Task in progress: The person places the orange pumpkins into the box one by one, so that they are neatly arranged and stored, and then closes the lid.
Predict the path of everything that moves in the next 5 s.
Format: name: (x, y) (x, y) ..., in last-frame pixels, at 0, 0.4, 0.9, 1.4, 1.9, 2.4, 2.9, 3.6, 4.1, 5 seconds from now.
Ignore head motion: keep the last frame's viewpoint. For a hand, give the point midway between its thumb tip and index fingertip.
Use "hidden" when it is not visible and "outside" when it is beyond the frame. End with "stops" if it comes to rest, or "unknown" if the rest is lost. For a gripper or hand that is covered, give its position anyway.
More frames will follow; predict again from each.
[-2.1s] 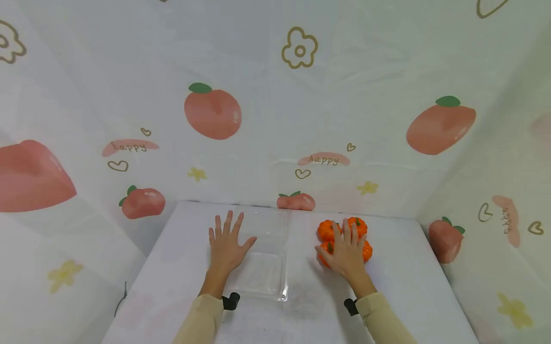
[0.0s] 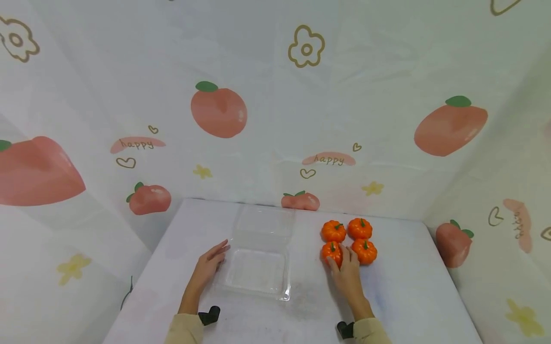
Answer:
small orange pumpkin: (332, 254) (329, 253) (328, 251) (326, 243) (316, 236) (300, 231) (288, 234) (274, 239) (265, 246) (254, 252)
right hand: (333, 254) (327, 252) (326, 249) (325, 239) (317, 234) (301, 230) (289, 233) (274, 239) (264, 247) (253, 255)

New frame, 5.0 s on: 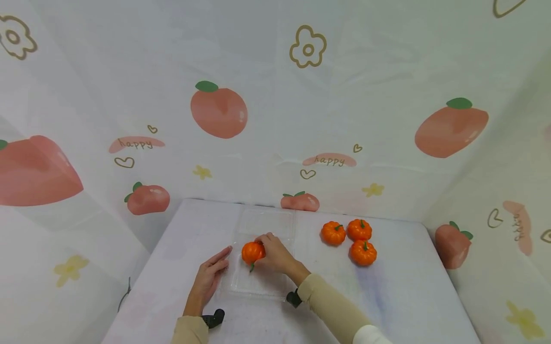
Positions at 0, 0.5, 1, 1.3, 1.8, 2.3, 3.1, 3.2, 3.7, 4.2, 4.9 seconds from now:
small orange pumpkin: (254, 253) (249, 256) (247, 256) (247, 256) (252, 258) (256, 265) (250, 265) (251, 270) stops
right hand: (252, 256) (247, 256) (247, 257) (246, 257) (248, 256) (251, 262) (246, 258) (246, 257) (253, 244) (266, 238) (284, 234)

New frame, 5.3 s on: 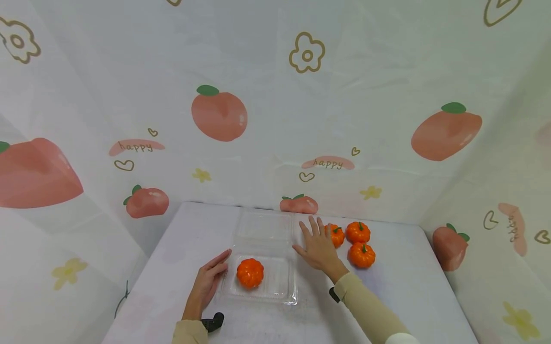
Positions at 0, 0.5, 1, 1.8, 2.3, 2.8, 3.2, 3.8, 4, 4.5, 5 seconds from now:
small orange pumpkin: (333, 235) (333, 235) (333, 235) (331, 236) (330, 236) (327, 237) (324, 232) (315, 222) (313, 220) (304, 221) (293, 233)
right hand: (295, 236) (309, 232) (323, 229) (331, 230) (327, 236) (323, 237) (320, 230) (313, 220) (309, 217) (303, 221) (291, 231)

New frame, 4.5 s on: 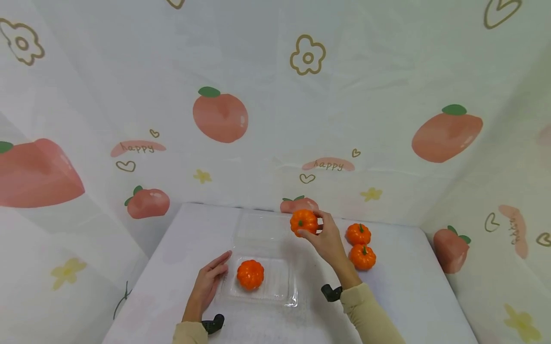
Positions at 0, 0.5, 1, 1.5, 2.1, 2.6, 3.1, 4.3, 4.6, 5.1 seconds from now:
small orange pumpkin: (304, 223) (293, 234) (285, 246) (280, 255) (280, 260) (278, 264) stops
right hand: (303, 222) (291, 232) (284, 245) (278, 255) (275, 262) (275, 265) (275, 267) (276, 270) (279, 262) (284, 253)

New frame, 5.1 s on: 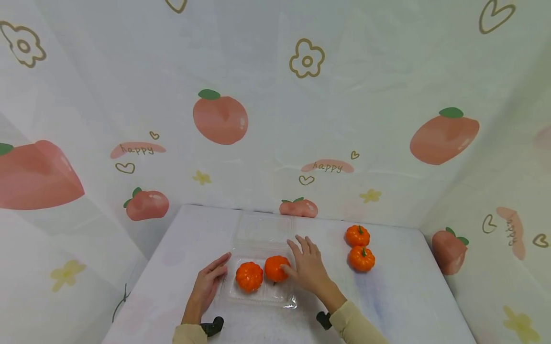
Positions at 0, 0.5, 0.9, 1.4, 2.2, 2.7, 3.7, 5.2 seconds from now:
small orange pumpkin: (361, 259) (361, 259) (361, 259) (361, 259) (361, 259) (361, 259) (360, 259) (348, 253)
right hand: (283, 255) (294, 248) (303, 248) (313, 245) (340, 244) (356, 252) (361, 261) (348, 253)

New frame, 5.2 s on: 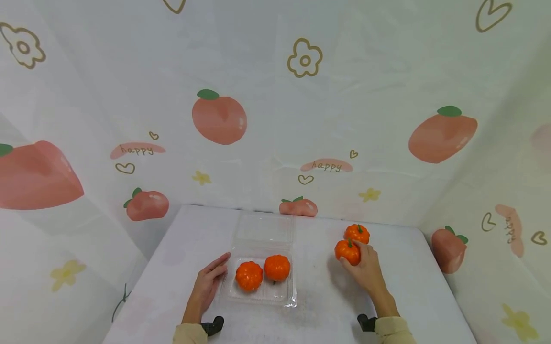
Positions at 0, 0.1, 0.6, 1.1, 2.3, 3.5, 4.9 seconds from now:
small orange pumpkin: (348, 252) (347, 252) (338, 249) (329, 248) (300, 263) (279, 285) (275, 288)
right hand: (347, 252) (346, 252) (337, 249) (327, 250) (298, 264) (279, 286) (275, 287)

